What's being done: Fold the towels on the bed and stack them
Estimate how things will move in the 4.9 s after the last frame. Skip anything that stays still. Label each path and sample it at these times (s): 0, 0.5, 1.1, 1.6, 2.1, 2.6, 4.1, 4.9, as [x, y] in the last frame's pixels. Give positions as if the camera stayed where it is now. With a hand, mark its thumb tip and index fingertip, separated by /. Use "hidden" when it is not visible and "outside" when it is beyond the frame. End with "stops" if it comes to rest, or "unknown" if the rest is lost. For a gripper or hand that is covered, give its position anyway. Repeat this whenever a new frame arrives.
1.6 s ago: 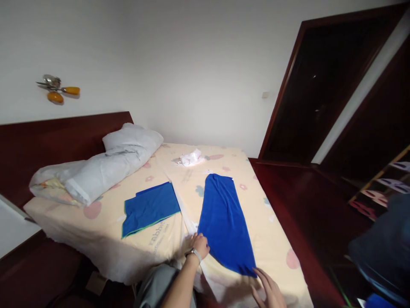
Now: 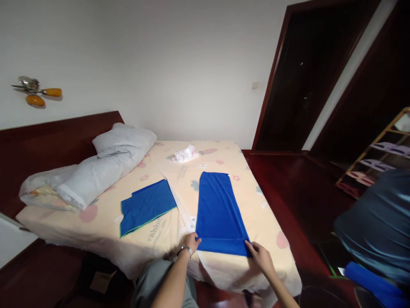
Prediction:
left hand: [199, 240]/[198, 241] [198, 243]/[198, 238] [195, 246]/[200, 246] [192, 254]/[197, 244] [196, 229]/[197, 233] [197, 233]/[196, 232] [195, 227]/[195, 229] [194, 233]/[192, 233]
right hand: [245, 242]/[248, 252] [248, 246]/[249, 251] [250, 251]/[249, 247] [253, 269]/[246, 251] [249, 239]/[248, 242] [249, 240]/[249, 239] [244, 234]/[245, 235] [247, 239]/[248, 246]

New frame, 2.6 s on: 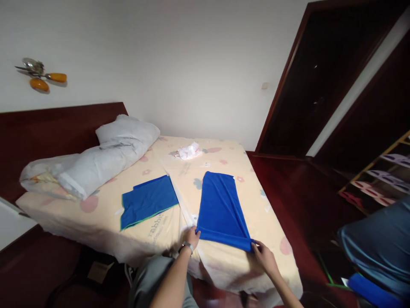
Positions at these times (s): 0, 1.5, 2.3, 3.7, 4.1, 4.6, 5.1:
left hand: [198, 232]/[198, 231] [197, 226]/[197, 228] [196, 231]/[194, 231] [199, 225]/[200, 228] [200, 223]/[199, 229] [200, 228]/[197, 232] [200, 229]/[198, 236]

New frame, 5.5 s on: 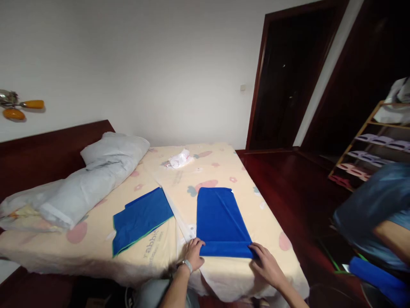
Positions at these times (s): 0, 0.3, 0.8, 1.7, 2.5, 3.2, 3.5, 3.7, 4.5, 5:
left hand: [200, 257]/[206, 246] [199, 245]/[201, 238] [196, 230]/[196, 232] [199, 239]/[198, 240] [201, 232]/[199, 229] [203, 231]/[204, 237] [201, 242]/[201, 240] [201, 255]/[207, 243] [201, 231]/[202, 233] [201, 234]/[199, 237]
right hand: [255, 259]/[249, 246] [251, 242]/[249, 238] [248, 231]/[249, 235] [255, 241]/[257, 236] [250, 232]/[251, 227] [248, 230]/[254, 240] [257, 245]/[259, 239] [258, 255]/[250, 240] [250, 230]/[250, 229] [248, 230]/[253, 242]

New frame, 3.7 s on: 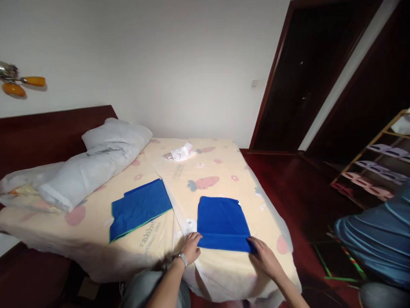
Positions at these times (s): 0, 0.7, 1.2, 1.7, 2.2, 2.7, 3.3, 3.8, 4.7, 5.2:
royal blue towel: [222, 224] [222, 217] [222, 223] [224, 228] [224, 229] [224, 222] [224, 225] [223, 225] [223, 218] [222, 215]
left hand: [197, 249]/[204, 238] [199, 225]/[199, 227] [198, 228]/[196, 231] [198, 234]/[198, 235] [197, 249]/[207, 236] [203, 226]/[200, 221] [201, 224]/[199, 230] [201, 224]/[197, 225] unknown
right hand: [254, 254]/[248, 239] [249, 230]/[249, 229] [246, 229]/[250, 241] [253, 233]/[254, 240] [254, 254]/[247, 235] [248, 230]/[250, 224] [247, 226]/[250, 234] [246, 225]/[251, 225] [241, 217]/[243, 218] [238, 213]/[243, 217]

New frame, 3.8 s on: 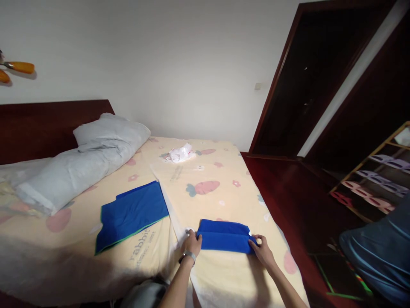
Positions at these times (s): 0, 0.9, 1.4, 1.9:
royal blue towel: [225, 237] [224, 229] [224, 225] [236, 248]
right hand: [250, 238]/[254, 238] [245, 228]/[246, 230] [241, 224]/[246, 229] [265, 254]/[265, 251]

